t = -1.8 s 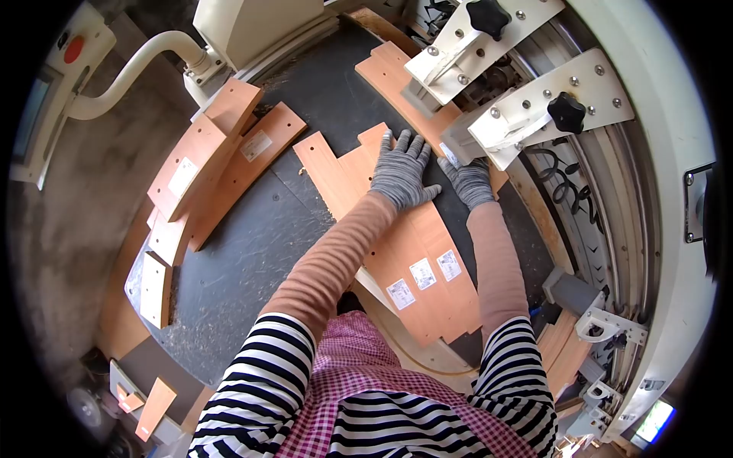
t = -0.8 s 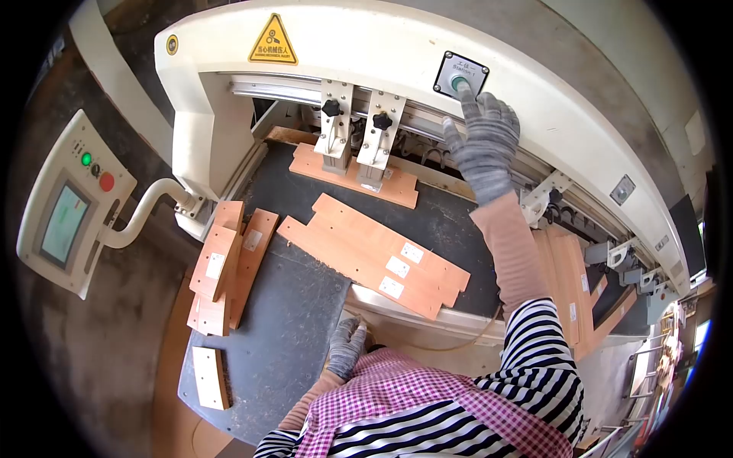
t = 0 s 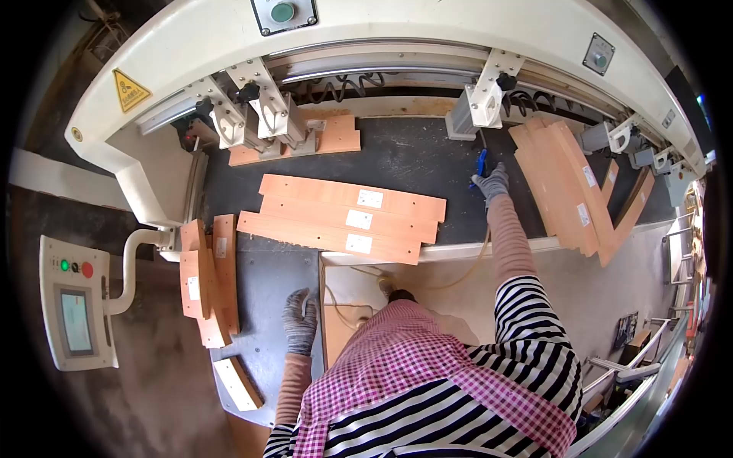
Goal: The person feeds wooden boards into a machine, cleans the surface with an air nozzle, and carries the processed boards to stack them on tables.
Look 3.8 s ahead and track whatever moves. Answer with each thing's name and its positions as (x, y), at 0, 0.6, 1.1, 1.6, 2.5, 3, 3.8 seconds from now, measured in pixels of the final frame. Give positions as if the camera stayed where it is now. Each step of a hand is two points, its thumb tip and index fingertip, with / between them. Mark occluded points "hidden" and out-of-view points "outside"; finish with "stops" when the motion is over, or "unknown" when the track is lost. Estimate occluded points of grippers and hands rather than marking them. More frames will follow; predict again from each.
long wooden board with label: (346, 215) (346, 215) (346, 215) (346, 215) (346, 215) (346, 215) (325, 227)
long wooden board with label: (354, 196) (354, 196) (354, 196) (354, 196) (354, 196) (329, 186) (318, 215)
blue air nozzle gun: (481, 168) (513, 262) (479, 345) (539, 319) (510, 179) stops
left hand: (311, 303)/(306, 291) (209, 310)/(176, 298) (210, 311)/(181, 294) (209, 312)/(180, 294) (259, 316)/(247, 308) (362, 303)/(363, 297) (338, 257)/(354, 257)
right hand: (477, 174)/(496, 165) (502, 283)/(505, 276) (473, 377)/(478, 366) (530, 342)/(536, 338) (439, 193)/(443, 169) (391, 207)/(382, 176) (399, 254)/(392, 226)

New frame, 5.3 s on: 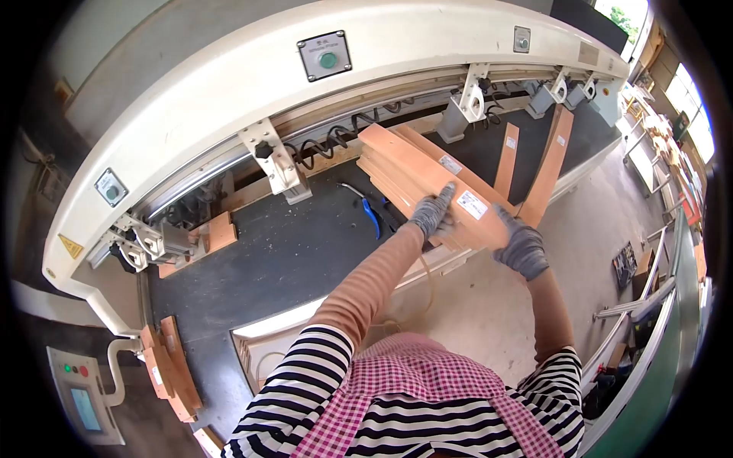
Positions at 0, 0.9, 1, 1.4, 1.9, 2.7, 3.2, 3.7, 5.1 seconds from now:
drilled wooden slat: (200, 253) (200, 253) (200, 253) (191, 261) (200, 303) (200, 295) (205, 291) (208, 297) (202, 294)
drilled wooden slat: (202, 236) (202, 236) (202, 236) (201, 239) (197, 275) (194, 275) (198, 271) stops
blue air nozzle gun: (371, 212) (371, 212) (371, 212) (371, 212) (371, 212) (371, 212) (371, 212) (367, 228) (335, 231)
left hand: (453, 185)/(452, 206) (278, 348)/(283, 346) (264, 368)/(269, 367) (244, 404)/(245, 402) (219, 326)/(210, 314) (227, 325)/(224, 319) (211, 302)/(198, 266) (206, 309)/(208, 267) (209, 300)/(208, 262)
right hand: (498, 253)/(502, 206) (296, 284)/(289, 267) (255, 270)/(249, 257) (214, 240)/(213, 224) (221, 265)/(213, 240) (234, 300)/(231, 273) (326, 231)/(334, 210) (366, 238)/(380, 217) (333, 244)/(342, 237)

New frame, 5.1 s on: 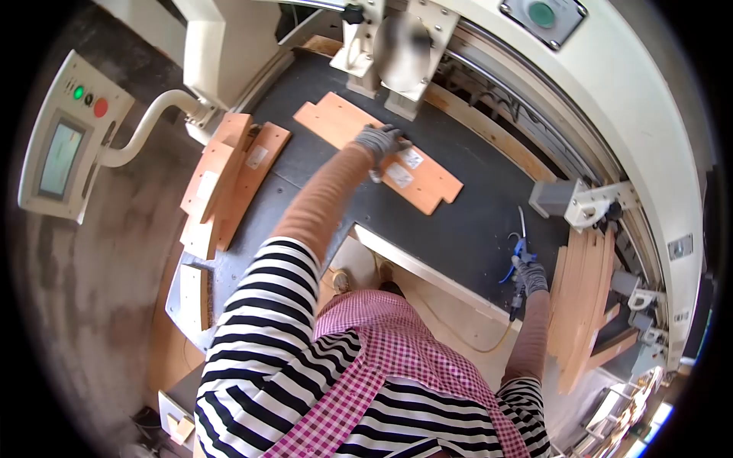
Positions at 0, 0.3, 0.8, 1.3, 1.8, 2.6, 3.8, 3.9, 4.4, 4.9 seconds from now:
drilled wooden slat: (364, 158) (370, 152) (370, 111) (327, 84) (372, 103) stops
drilled wooden slat: (395, 147) (385, 135) (386, 106) (444, 120) (390, 94) stops
blue air nozzle gun: (520, 253) (526, 232) (526, 232) (526, 232) (526, 232) (526, 239) (412, 341) (400, 337) (387, 380) (413, 364)
left hand: (374, 178)/(412, 144) (358, 189)/(346, 159) (283, 267)/(265, 251) (285, 267)/(267, 252) (283, 271)/(265, 255) (283, 271)/(266, 256) (202, 315)/(184, 301) (200, 320)/(182, 308) (209, 314)/(179, 293) (211, 312)/(182, 290)
right hand: (512, 262)/(517, 262) (410, 213)/(432, 169) (373, 135)/(388, 107) (378, 114)/(390, 91) (438, 127)/(452, 91) (511, 254)/(536, 250) (420, 352)/(422, 343) (405, 353)/(409, 345) (387, 385)/(391, 378) (407, 372)/(411, 372)

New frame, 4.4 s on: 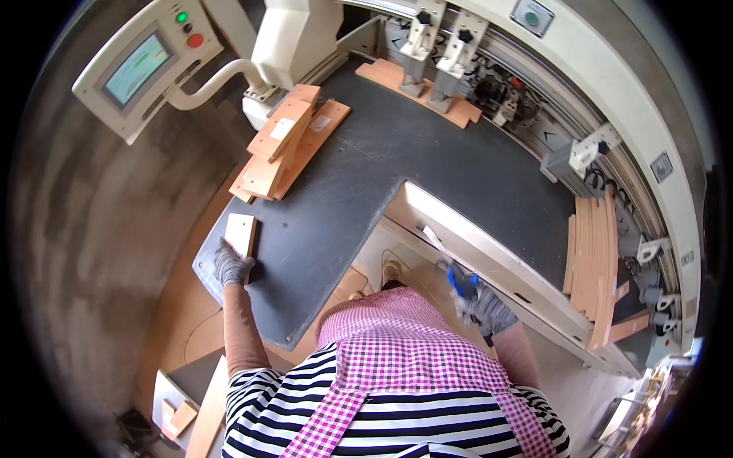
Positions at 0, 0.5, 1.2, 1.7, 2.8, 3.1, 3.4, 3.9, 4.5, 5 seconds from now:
drilled wooden slat: (412, 95) (412, 95) (412, 95) (412, 95) (412, 95) (412, 95) (412, 95) (412, 95) (411, 95) (402, 160)
drilled wooden slat: (428, 89) (428, 89) (428, 89) (428, 89) (428, 89) (428, 89) (428, 89) (428, 89) (423, 87) (410, 140)
blue air nozzle gun: (462, 281) (469, 279) (495, 303) (486, 297) (520, 274) (510, 270) (540, 257) (513, 209) (536, 190) (536, 190)
left hand: (249, 262)/(219, 240) (250, 264)/(222, 239) (257, 267)/(225, 242) (259, 268)/(225, 243) (260, 260)/(225, 244) (259, 260)/(224, 243) (260, 260)/(225, 244) (261, 262)/(227, 244) (295, 318)/(260, 309) (290, 314)/(260, 310)
right hand: (459, 292)/(460, 289) (468, 295)/(470, 297) (486, 316)/(489, 314) (481, 305)/(486, 307) (506, 280)/(510, 284) (497, 280)/(501, 283) (531, 256)/(533, 263) (511, 219)/(513, 215) (436, 106)/(454, 92) (443, 162)/(454, 141)

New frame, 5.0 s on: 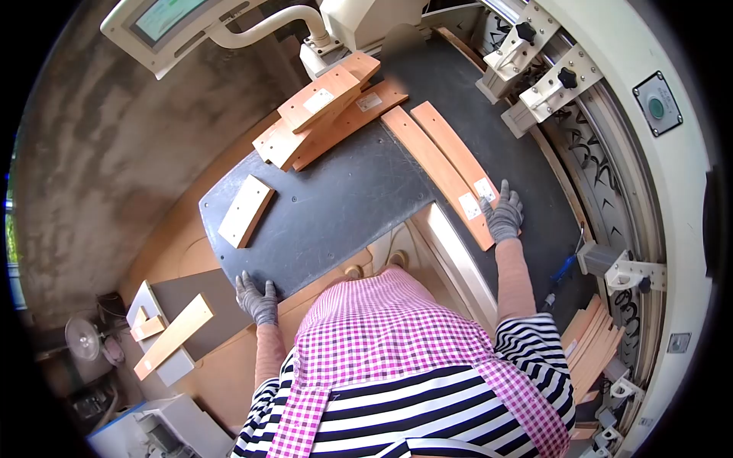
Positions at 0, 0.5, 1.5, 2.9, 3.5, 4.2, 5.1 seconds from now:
drilled wooden slat: (442, 175) (428, 193) (445, 267) (559, 319) (577, 340) (570, 339) (578, 333)
drilled wooden slat: (460, 158) (463, 159) (460, 280) (546, 338) (559, 321) stops
stack of wooden boards: (590, 347) (590, 347) (590, 347) (569, 364) (558, 362) (557, 356) (560, 354)
left hand: (268, 284)/(243, 272) (263, 277)/(241, 265) (310, 279)/(297, 252) (547, 349)/(549, 339) (572, 370)/(581, 347) (576, 371)/(568, 336) (565, 370)/(570, 337)
right hand: (483, 199)/(506, 181) (473, 213)/(500, 200) (422, 331)/(459, 312) (574, 411)/(586, 406) (580, 398)/(579, 387) (584, 390)/(582, 376) (591, 387)/(585, 375)

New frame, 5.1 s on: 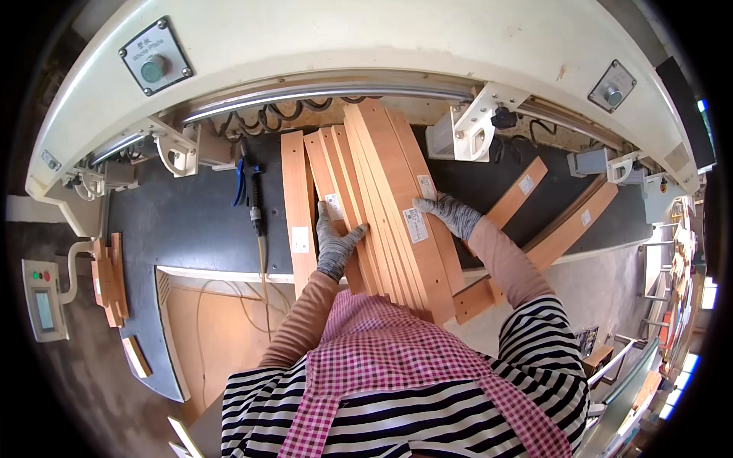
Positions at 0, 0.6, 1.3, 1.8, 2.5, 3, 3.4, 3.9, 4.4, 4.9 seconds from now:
stack of wooden boards: (392, 208) (382, 213) (350, 228) (340, 226) (319, 226) (313, 236) (296, 262) (306, 329) (424, 440) outside
left hand: (367, 228)/(322, 202) (376, 232)/(321, 203) (328, 217)/(324, 206) (330, 224)/(312, 205) (312, 221)/(319, 204) (312, 244)/(321, 220) (296, 264)/(318, 242) (313, 319)/(334, 276) (391, 402)/(413, 352) outside/(537, 430)
right hand: (414, 202)/(409, 196) (413, 201)/(405, 200) (359, 221)/(390, 194) (372, 219)/(381, 197) (361, 211)/(356, 199) (363, 235)/(366, 212) (348, 272)/(356, 241) (366, 340)/(367, 304) (445, 426)/(456, 405) outside/(544, 452)

